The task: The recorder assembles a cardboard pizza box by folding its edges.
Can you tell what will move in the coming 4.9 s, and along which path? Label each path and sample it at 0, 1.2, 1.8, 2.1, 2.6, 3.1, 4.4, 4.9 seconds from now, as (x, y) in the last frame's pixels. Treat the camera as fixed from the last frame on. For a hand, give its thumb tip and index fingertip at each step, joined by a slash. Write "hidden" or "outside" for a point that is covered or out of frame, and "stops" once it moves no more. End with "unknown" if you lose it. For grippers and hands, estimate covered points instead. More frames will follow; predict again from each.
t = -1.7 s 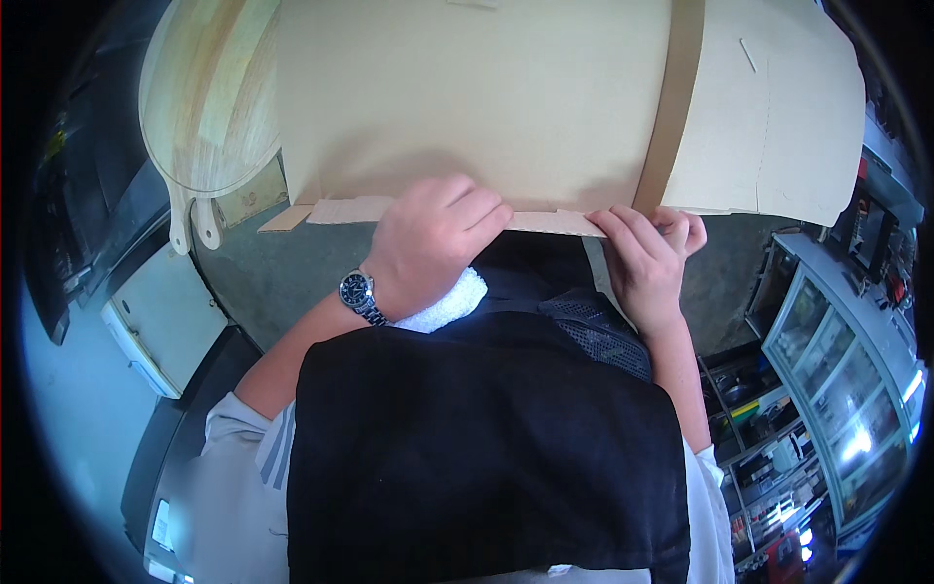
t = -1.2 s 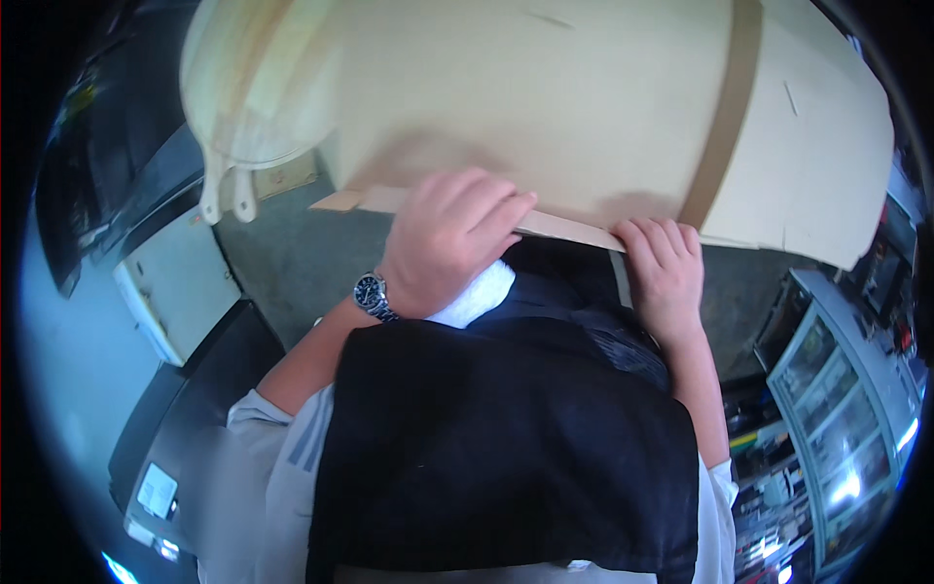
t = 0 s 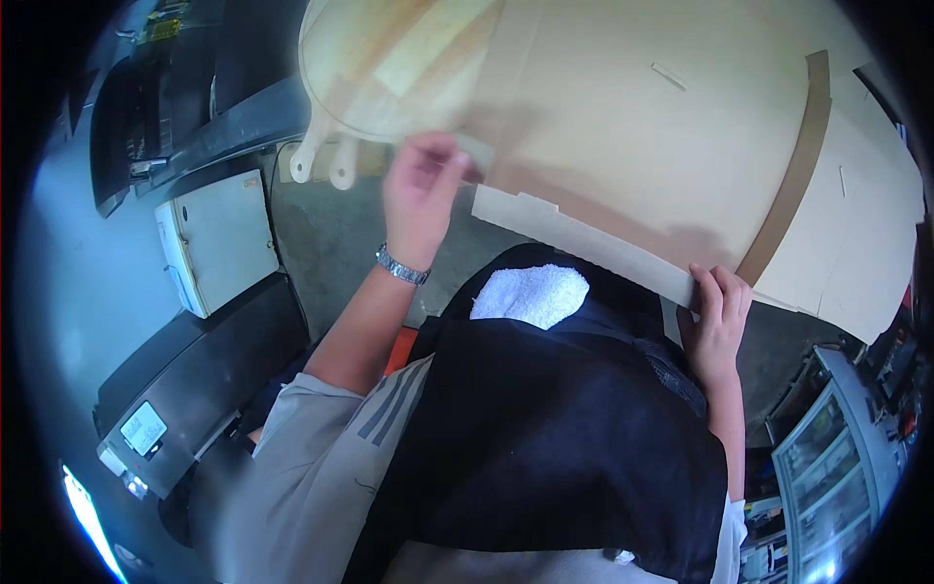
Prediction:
cardboard pizza box: (635, 117) (639, 125) (644, 124) (646, 128) (652, 124) (654, 125) (685, 92) (734, 79)
left hand: (458, 162)/(452, 146) (503, 229)/(516, 197) (502, 225)/(503, 195) (504, 228)/(520, 181) (499, 223)/(537, 178) (503, 215)/(540, 190) (527, 190)/(553, 157) (513, 115)/(552, 64)
right hand: (690, 305)/(694, 263) (684, 296)/(687, 286) (683, 307)/(681, 299) (680, 306)/(680, 297) (691, 293)/(699, 259) (687, 292)/(695, 260) (750, 282)/(762, 258) (795, 274)/(831, 252)

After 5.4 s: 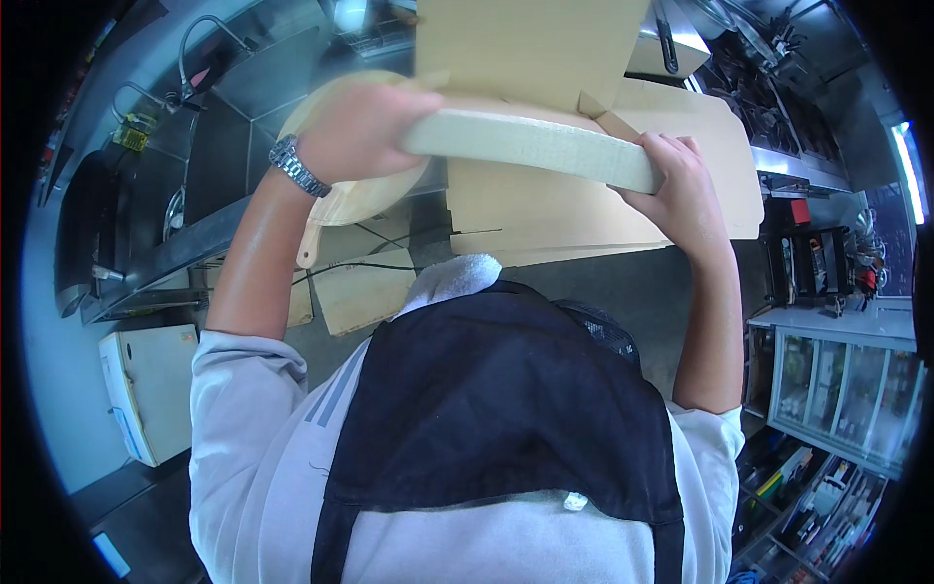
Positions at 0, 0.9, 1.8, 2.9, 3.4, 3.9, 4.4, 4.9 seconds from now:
cardboard pizza box: (522, 99) (507, 189) (509, 200) (508, 184) (505, 175) (503, 168) stops
left hand: (417, 148)/(423, 120) (445, 266)/(457, 247) (469, 273)/(452, 246) (458, 252)/(435, 220) (468, 231)/(463, 216) (470, 219)/(459, 217) (475, 217)/(461, 214) (479, 216)/(462, 216)
right hand: (626, 184)/(637, 151) (587, 281)/(586, 259) (570, 278)/(570, 255) (569, 252)/(571, 234) (564, 228)/(564, 210) (562, 216)/(557, 196) (570, 216)/(566, 196) (557, 236)/(544, 220)

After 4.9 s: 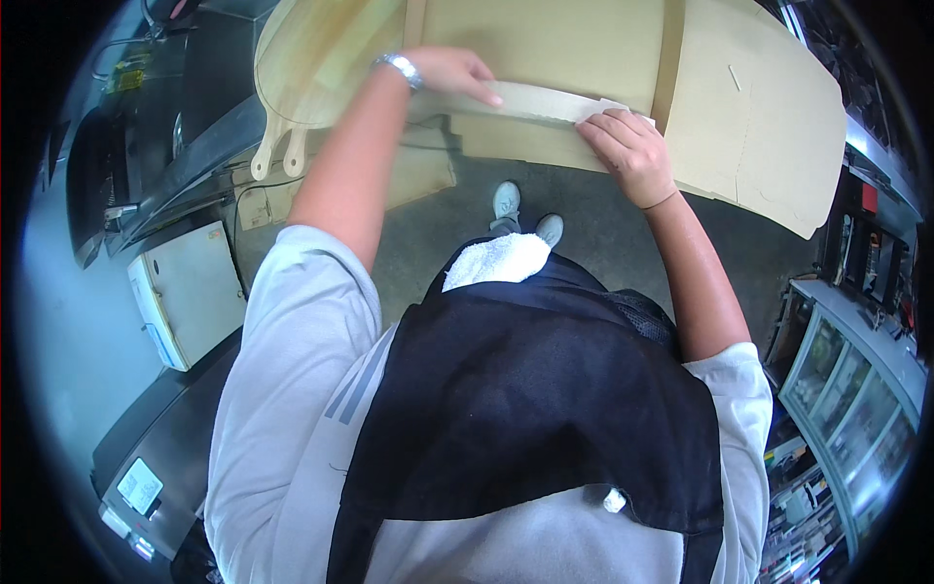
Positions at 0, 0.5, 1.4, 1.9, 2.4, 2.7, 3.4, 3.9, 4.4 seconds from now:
cardboard pizza box: (540, 44) (544, 33) outside (554, 6) (564, 11) (560, 23) stops
stack of flat cardboard box blanks: (722, 114) (722, 114) (748, 110) (728, 96) (745, 93) stops
left hand: (501, 106)/(483, 103) (490, 94)/(478, 88) (480, 112)/(467, 117) (500, 118)/(486, 120) (507, 100)/(490, 103) (515, 111)/(503, 109) (561, 124)/(557, 112) (586, 128)/(576, 116) (583, 129)/(576, 117)
right hand: (598, 144)/(584, 122) (645, 144)/(680, 102) (736, 200)/(758, 197) (755, 171)/(760, 167) (640, 146)/(648, 103) (634, 148)/(629, 105) (620, 136)/(612, 123) (615, 129)/(607, 121) (617, 125)/(611, 100)

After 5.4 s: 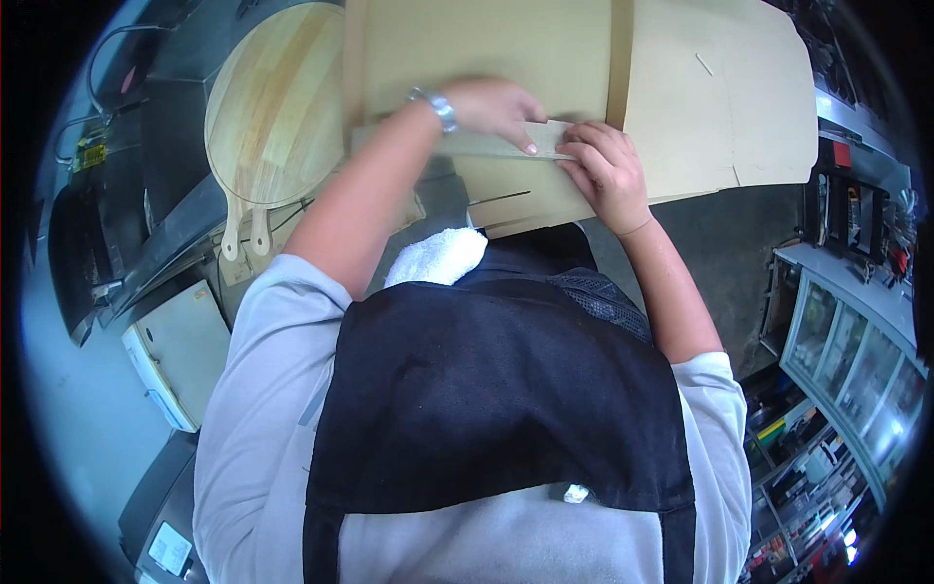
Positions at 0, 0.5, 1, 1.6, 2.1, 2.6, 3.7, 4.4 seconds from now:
cardboard pizza box: (489, 53) (489, 60) (488, 59) (487, 61) (492, 64) (490, 54) (490, 70) (491, 29)
left hand: (533, 152)/(532, 132) (489, 167)/(504, 155) (500, 162)/(509, 147) (501, 164)/(510, 151) (498, 162)/(505, 150) (502, 166)/(513, 152) (341, 145)/(340, 129) (400, 174)/(364, 123)
right hand: (566, 161)/(569, 147) (567, 163)/(565, 149) (567, 162)/(563, 150) (586, 169)/(597, 157) (593, 169)/(602, 161) (571, 168)/(564, 145) (564, 189)/(549, 167) (556, 186)/(540, 167)

